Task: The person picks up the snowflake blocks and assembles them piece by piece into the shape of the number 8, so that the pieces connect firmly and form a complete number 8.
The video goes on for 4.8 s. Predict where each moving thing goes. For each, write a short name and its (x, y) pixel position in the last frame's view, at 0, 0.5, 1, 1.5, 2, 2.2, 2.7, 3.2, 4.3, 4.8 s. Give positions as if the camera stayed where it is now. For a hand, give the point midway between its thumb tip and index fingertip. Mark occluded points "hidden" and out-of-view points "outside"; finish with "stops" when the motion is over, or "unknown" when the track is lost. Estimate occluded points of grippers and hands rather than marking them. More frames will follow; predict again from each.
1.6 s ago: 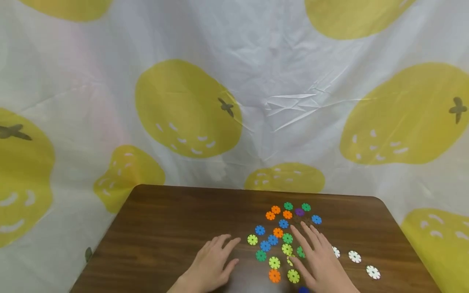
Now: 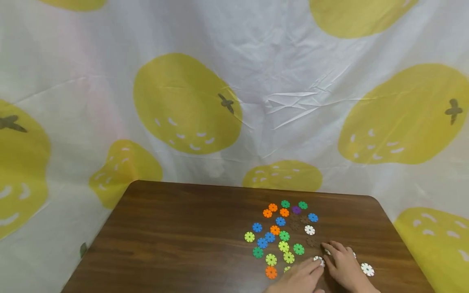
white snowflake block: (319, 261) (320, 262) (318, 276) (311, 266) (303, 256) (296, 250) (284, 250) (274, 264) (249, 249) (248, 251)
white snowflake block: (328, 251) (332, 252) (332, 258) (327, 258) (315, 250) (308, 248) (296, 251) (282, 263) (260, 252) (260, 254)
right hand: (321, 244) (324, 246) (324, 252) (320, 251) (311, 242) (305, 242) (295, 246) (282, 257) (294, 282) (295, 278)

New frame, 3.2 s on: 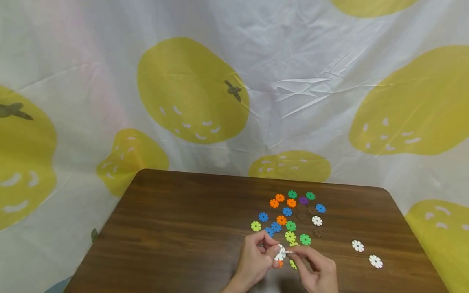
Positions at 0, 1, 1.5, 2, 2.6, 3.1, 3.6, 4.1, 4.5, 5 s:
white snowflake block: (280, 253) (255, 237) (254, 240) (254, 242) (256, 243) (256, 242) (262, 231) (253, 227) (253, 227) (249, 224)
white snowflake block: (289, 252) (266, 241) (266, 243) (265, 246) (266, 248) (265, 249) (267, 241) (256, 238) (253, 238) (250, 236)
dark blue snowflake block: (305, 279) (304, 278) (304, 275) (281, 252) (277, 252) (273, 255) (271, 249) (260, 247) (253, 247) (252, 244)
left hand: (281, 242) (260, 230) (261, 232) (261, 234) (262, 234) (260, 232) (261, 238) (260, 238) (255, 237) (253, 237)
right hand: (289, 247) (299, 270) (301, 267) (283, 246) (279, 246) (276, 248) (275, 244) (276, 243) (275, 255) (276, 256)

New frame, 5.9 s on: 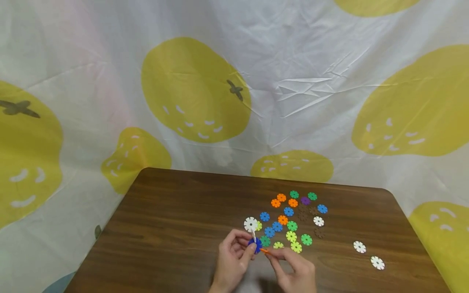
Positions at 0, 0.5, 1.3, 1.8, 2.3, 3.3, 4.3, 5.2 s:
white snowflake block: (251, 224) (258, 230) (247, 220) (242, 222) (243, 217) (243, 217) (246, 221) (261, 214)
white snowflake block: (254, 235) (260, 240) (249, 231) (244, 232) (245, 227) (246, 228) (248, 231) (258, 225)
dark blue snowflake block: (255, 245) (260, 251) (250, 239) (248, 239) (250, 235) (251, 235) (253, 239) (255, 233)
orange snowflake block: (265, 251) (266, 256) (258, 247) (254, 246) (257, 243) stops
lime snowflake block: (297, 263) (297, 263) (297, 263) (293, 261) (289, 260) (272, 246) (269, 248) (265, 250)
left hand: (257, 236) (261, 243) (252, 230) (248, 231) (250, 229) (250, 229) (251, 232) (256, 225)
right hand: (267, 247) (267, 251) (297, 258) (291, 256) (290, 254) (271, 242) (268, 243) (267, 243)

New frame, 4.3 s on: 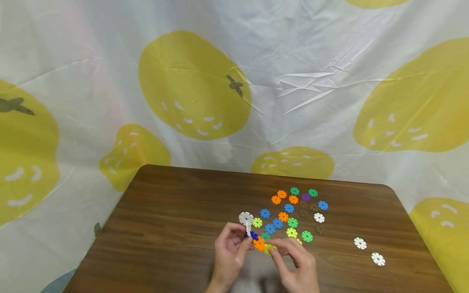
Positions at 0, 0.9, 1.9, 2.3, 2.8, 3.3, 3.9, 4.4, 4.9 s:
white snowflake block: (246, 218) (261, 211) (265, 207) (266, 206) (262, 202) (261, 200) (261, 202) (263, 204) (251, 197)
white snowflake block: (248, 229) (258, 222) (259, 216) (260, 216) (256, 212) (256, 209) (256, 212) (257, 213) (245, 206)
dark blue snowflake block: (253, 236) (256, 230) (255, 223) (254, 223) (253, 220) (252, 217) (253, 219) (253, 218) (241, 215)
orange snowflake block: (259, 243) (260, 241) (255, 234) (255, 234) (254, 231) (253, 227) (256, 230) (253, 229) (242, 225)
lime snowflake block: (270, 247) (265, 249) (257, 242) (257, 243) (257, 241) (256, 239) (258, 240) (255, 239) (246, 236)
lime snowflake block: (298, 242) (298, 242) (298, 242) (296, 244) (283, 244) (268, 243) (265, 247) (263, 248) (253, 243)
right hand: (269, 240) (268, 240) (290, 239) (295, 240) (285, 240) (272, 240) (269, 242) (266, 243) (297, 233)

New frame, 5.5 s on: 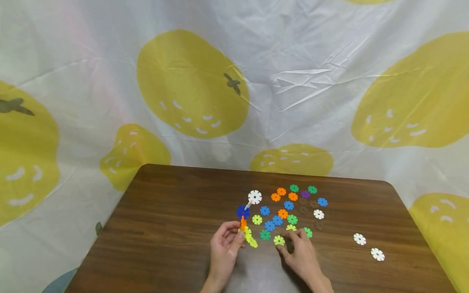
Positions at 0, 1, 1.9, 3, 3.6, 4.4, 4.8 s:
white snowflake block: (255, 197) (249, 195) (277, 199) (262, 195) (260, 193) (262, 194) (269, 198)
white snowflake block: (248, 205) (243, 205) (267, 203) (252, 200) (250, 198) (252, 198) (260, 203)
dark blue snowflake block: (243, 212) (239, 212) (259, 206) (244, 203) (243, 201) (245, 202) (251, 205)
orange snowflake block: (243, 223) (241, 223) (257, 215) (241, 213) (240, 211) (242, 211) (248, 216)
lime snowflake block: (246, 233) (247, 232) (255, 224) (238, 222) (238, 221) (240, 221) (245, 226)
lime snowflake block: (252, 242) (253, 239) (260, 237) (245, 232) (245, 231) (246, 232) (250, 236)
lime snowflake block: (279, 240) (263, 245) (265, 244) (251, 238) (250, 237) (252, 240) (256, 243)
green snowflake block: (308, 233) (308, 233) (308, 233) (307, 232) (297, 234) (262, 243) (262, 245)
left hand: (245, 224) (245, 224) (256, 227) (245, 222) (245, 220) (245, 222) (248, 225)
right hand: (280, 236) (268, 241) (269, 241) (302, 225) (297, 229) (266, 240) (266, 243)

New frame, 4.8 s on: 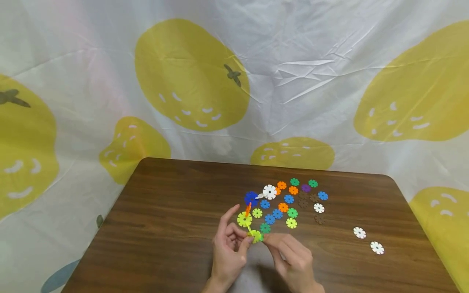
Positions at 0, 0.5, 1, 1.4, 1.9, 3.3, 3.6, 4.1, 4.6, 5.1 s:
white snowflake block: (270, 192) (265, 189) (256, 186) (262, 188) (264, 189) (264, 187) (266, 187) (260, 186) (272, 192) (276, 193)
white snowflake block: (260, 196) (257, 194) (247, 190) (252, 191) (254, 192) (254, 190) (255, 191) (250, 190) (261, 195) (265, 193)
dark blue snowflake block: (251, 199) (250, 198) (240, 193) (244, 194) (246, 194) (246, 192) (246, 193) (242, 193) (252, 197) (256, 195)
orange snowflake block: (248, 209) (248, 208) (237, 202) (240, 203) (242, 203) (241, 200) (242, 201) (238, 202) (247, 205) (250, 202)
lime snowflake block: (245, 219) (246, 218) (234, 212) (237, 213) (238, 213) (237, 210) (237, 211) (234, 212) (242, 215) (245, 211)
lime snowflake block: (250, 230) (251, 228) (241, 222) (242, 223) (242, 223) (242, 220) (242, 221) (240, 223) (247, 225) (247, 222)
lime snowflake block: (256, 236) (256, 234) (247, 229) (247, 230) (247, 230) (247, 227) (247, 228) (245, 228) (252, 233) (251, 229)
lime snowflake block: (292, 223) (292, 223) (292, 223) (291, 222) (283, 236) (265, 238) (265, 239) (264, 238) (269, 240) (268, 241)
right hand: (265, 236) (263, 234) (289, 217) (291, 219) (287, 224) (268, 230) (268, 231) (268, 229) (273, 233) (270, 234)

